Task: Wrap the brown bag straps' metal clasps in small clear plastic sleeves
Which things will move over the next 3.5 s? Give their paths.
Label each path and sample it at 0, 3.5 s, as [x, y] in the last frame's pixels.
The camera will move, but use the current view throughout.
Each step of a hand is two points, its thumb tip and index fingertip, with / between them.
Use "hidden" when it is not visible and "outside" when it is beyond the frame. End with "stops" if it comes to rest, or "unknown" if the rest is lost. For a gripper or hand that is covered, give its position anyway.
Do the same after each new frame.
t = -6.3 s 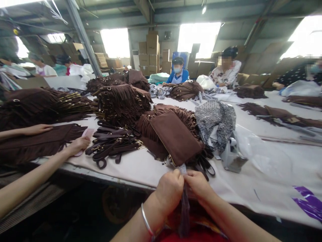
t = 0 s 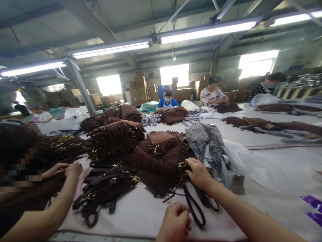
brown fringed bag: [160, 158] [166, 144]
brown strap with metal clasp: [197, 188] [176, 153]
left hand: [189, 215]/[190, 213] [152, 140]/[152, 142]
right hand: [189, 170]/[186, 162] [180, 158]/[179, 162]

